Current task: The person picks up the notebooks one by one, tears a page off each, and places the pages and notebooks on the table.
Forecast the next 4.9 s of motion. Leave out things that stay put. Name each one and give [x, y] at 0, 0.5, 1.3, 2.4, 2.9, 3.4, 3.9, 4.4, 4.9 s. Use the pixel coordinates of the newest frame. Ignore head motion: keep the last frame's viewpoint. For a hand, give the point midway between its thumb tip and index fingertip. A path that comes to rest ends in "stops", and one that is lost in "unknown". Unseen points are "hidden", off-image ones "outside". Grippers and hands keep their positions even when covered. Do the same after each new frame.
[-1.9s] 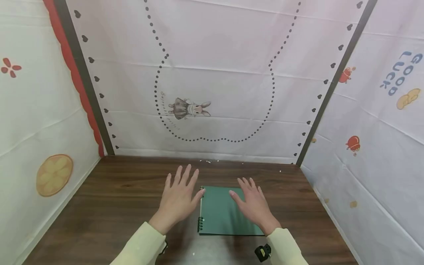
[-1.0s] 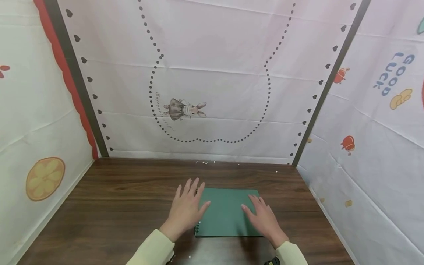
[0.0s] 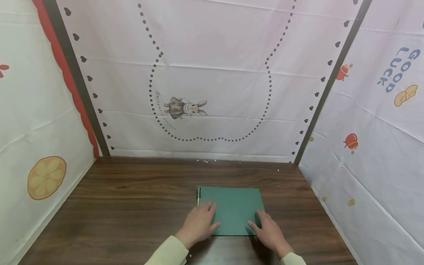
left hand: [210, 212] [212, 220] [213, 224] [212, 217] [210, 212] [209, 211] [207, 209] [204, 208] [198, 208]
right hand: [244, 214] [246, 218] [247, 222] [259, 212] [248, 217] [246, 221] stops

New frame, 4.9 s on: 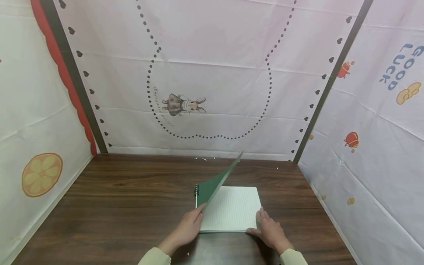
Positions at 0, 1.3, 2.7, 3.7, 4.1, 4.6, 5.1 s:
green spiral notebook: [225, 208] [218, 206] [201, 207] [197, 208] stops
left hand: [196, 207] [185, 222] [171, 226] [172, 229] [171, 231] [171, 223] [171, 200]

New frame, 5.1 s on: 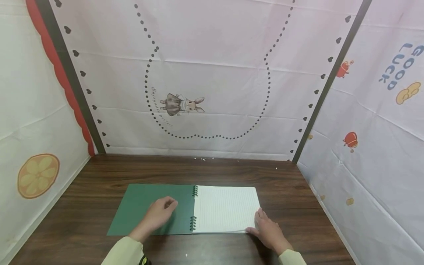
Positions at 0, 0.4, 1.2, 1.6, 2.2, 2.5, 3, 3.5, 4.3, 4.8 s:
right hand: [243, 220] [244, 219] [245, 220] [245, 221] [249, 209] [252, 205] [253, 198] [245, 201] [246, 203] [249, 205]

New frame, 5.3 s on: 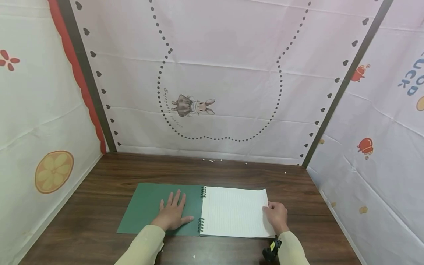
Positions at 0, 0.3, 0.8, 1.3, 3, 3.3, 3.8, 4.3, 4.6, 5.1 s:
right hand: [258, 209] [259, 209] [258, 209] [258, 210] [255, 219] [254, 221] [258, 226] [260, 219] stops

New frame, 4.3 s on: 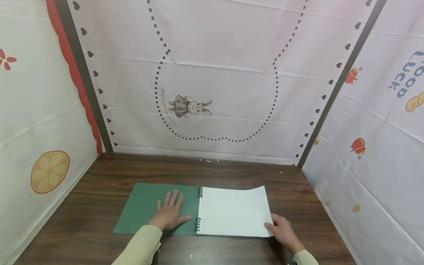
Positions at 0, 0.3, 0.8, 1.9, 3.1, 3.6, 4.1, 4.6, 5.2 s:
white lined notebook page: [235, 212] [236, 212] [236, 212] [242, 206] [216, 215] [213, 226] [205, 228] [201, 228] [199, 228]
right hand: [256, 219] [257, 219] [257, 219] [262, 215] [243, 213] [237, 220] [231, 222] [228, 222] [226, 224]

